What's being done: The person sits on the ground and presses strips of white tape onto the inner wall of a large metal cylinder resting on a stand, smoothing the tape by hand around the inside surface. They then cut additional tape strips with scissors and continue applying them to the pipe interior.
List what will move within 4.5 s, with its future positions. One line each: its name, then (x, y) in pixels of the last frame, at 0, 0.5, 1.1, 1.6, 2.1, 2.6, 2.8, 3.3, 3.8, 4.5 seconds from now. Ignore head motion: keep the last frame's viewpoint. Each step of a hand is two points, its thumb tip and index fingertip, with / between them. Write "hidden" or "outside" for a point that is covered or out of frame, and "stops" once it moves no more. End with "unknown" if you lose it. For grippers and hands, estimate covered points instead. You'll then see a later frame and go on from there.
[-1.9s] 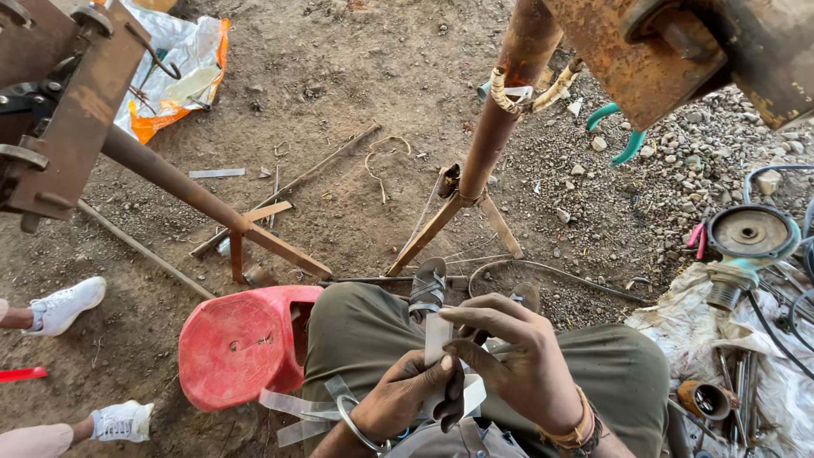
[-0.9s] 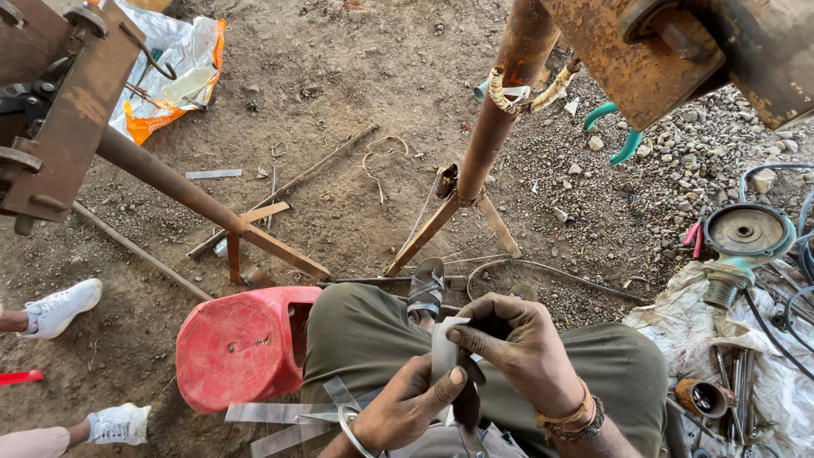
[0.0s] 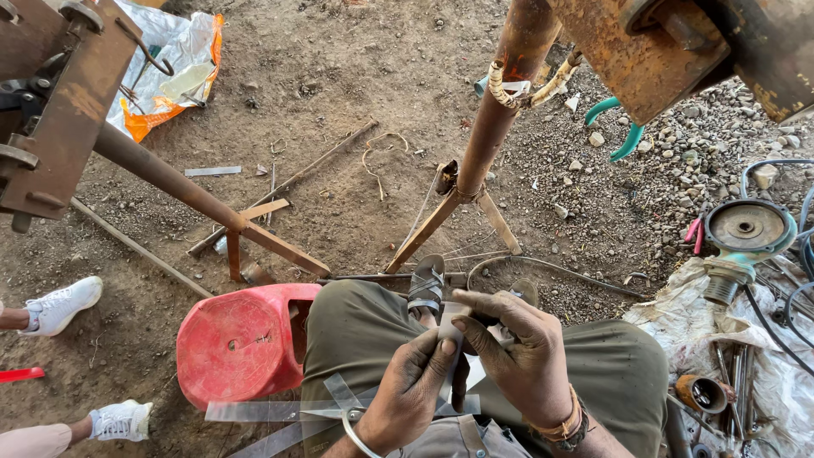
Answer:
folded translucent white tape strips: (452, 328) (449, 330) (449, 330) (448, 326) (357, 314) (284, 283) (309, 267) (372, 256) (400, 272) (422, 270)
blue-handled scissors: (331, 413) (331, 413) (331, 413) (331, 413) (331, 413) (368, 414) (371, 414) (407, 407) (520, 381) (633, 427)
left hand: (452, 344)/(473, 353) (453, 345)/(472, 354) (453, 345)/(470, 353) (450, 335)/(463, 350) (323, 276)/(346, 280) (231, 255)/(254, 253) (258, 232)/(280, 233) (332, 218)/(350, 218) (373, 226)/(390, 232) (419, 241)/(432, 253)
right hand: (458, 325)/(457, 293) (457, 326)/(454, 303) (458, 331)/(458, 293) (469, 329)/(458, 302) (423, 390)/(420, 381) (408, 424)/(411, 416) (409, 424)/(415, 415) (433, 417)/(441, 419) (544, 409)/(544, 406) outside/(616, 452)

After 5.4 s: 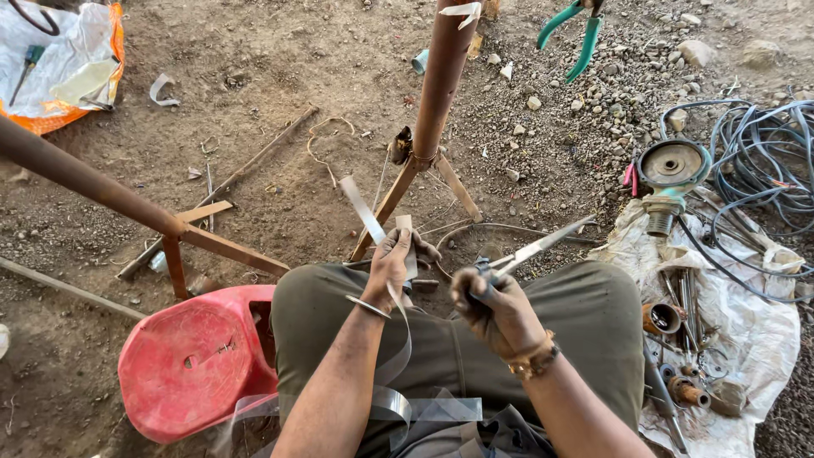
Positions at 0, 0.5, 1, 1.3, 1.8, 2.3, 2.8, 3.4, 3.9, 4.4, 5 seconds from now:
folded translucent white tape strips: (408, 254) (431, 265) (416, 291) (419, 281) (411, 283) (410, 280) (400, 263) (404, 268) (405, 267) (401, 256) (444, 275)
blue-handled scissors: (511, 262) (448, 263) (444, 278) (441, 270) (445, 280) (428, 231) (415, 234) (436, 250) (456, 255) (468, 254) (461, 250)
left hand: (411, 214)/(426, 226) (425, 227)/(441, 238) (369, 217)/(386, 222) (378, 212)/(393, 217) (341, 211)/(361, 215) (360, 208)/(379, 213) (348, 207)/(367, 209) (327, 207)/(346, 206) (324, 209)/(342, 208) (334, 208)/(352, 203) (433, 240)/(429, 218)
right hand: (476, 277)/(461, 277) (420, 279)/(434, 247) (433, 312)/(442, 285) (422, 289)/(429, 272) (440, 316)/(447, 292) (421, 274)/(430, 253) (413, 275)/(425, 256) (439, 289)/(449, 268) (461, 300)/(468, 276) (469, 297)/(478, 274) (474, 290)/(482, 265)

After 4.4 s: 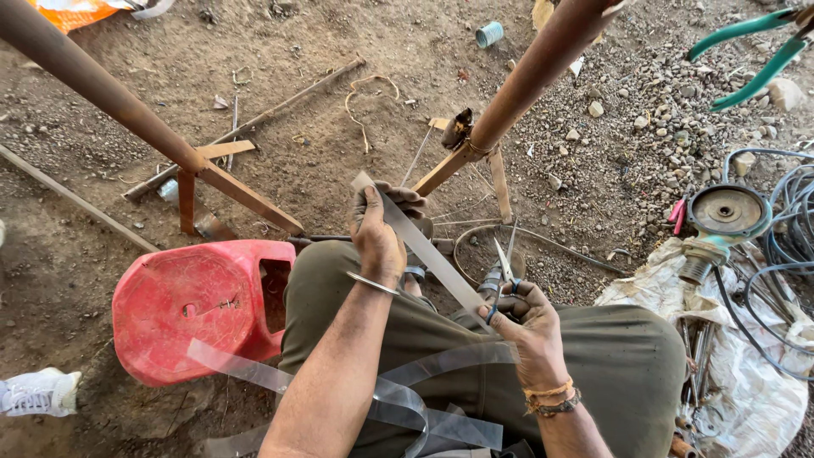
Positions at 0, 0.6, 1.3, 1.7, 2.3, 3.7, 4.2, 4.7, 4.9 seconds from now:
folded translucent white tape strips: (426, 252) (468, 283) (494, 306) (500, 272) (432, 255) (475, 255) (482, 265) stops
blue-handled scissors: (507, 274) (498, 268) (517, 268) (595, 271) (472, 261) (495, 323) (501, 317) stops
left hand: (367, 183)/(388, 182) (466, 243)/(468, 219) (480, 305)/(478, 309) (453, 256)/(458, 268) (404, 208)/(418, 218) (469, 256)/(468, 261) (481, 262)/(479, 271) stops
right hand: (488, 311)/(502, 288) (495, 305)/(509, 281) (525, 311)/(525, 281) (576, 295)/(577, 276) (457, 284)/(454, 274) (502, 379)/(503, 381) (499, 353)/(495, 356) stops

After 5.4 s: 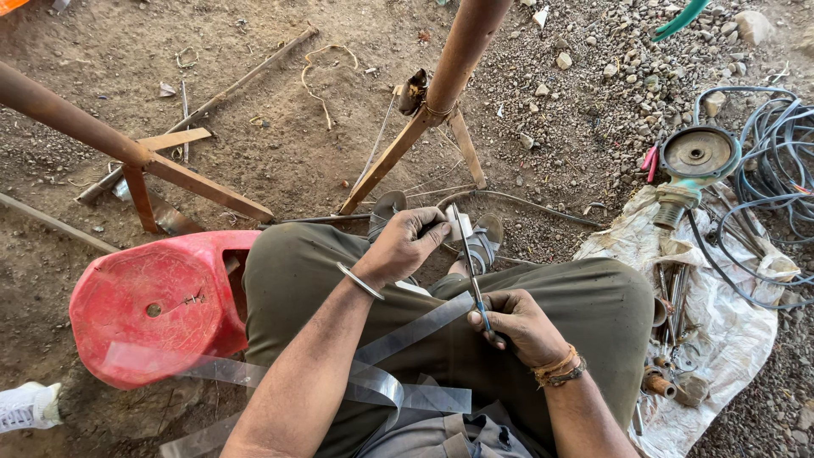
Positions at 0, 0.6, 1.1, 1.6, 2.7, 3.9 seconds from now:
folded translucent white tape strips: (453, 226) (437, 218) (421, 198) (422, 205) (468, 286) (433, 248)
blue-handled scissors: (473, 280) (486, 279) (540, 403) hidden (499, 249) (475, 231)
left hand: (451, 228)/(454, 234) (438, 215)/(443, 226) (424, 191)/(434, 196) (423, 199)/(437, 205) (456, 290)/(459, 291) (419, 211)/(441, 224)
right hand: (472, 316)/(476, 322) (476, 317)/(473, 319) (552, 427)/(553, 420) unknown

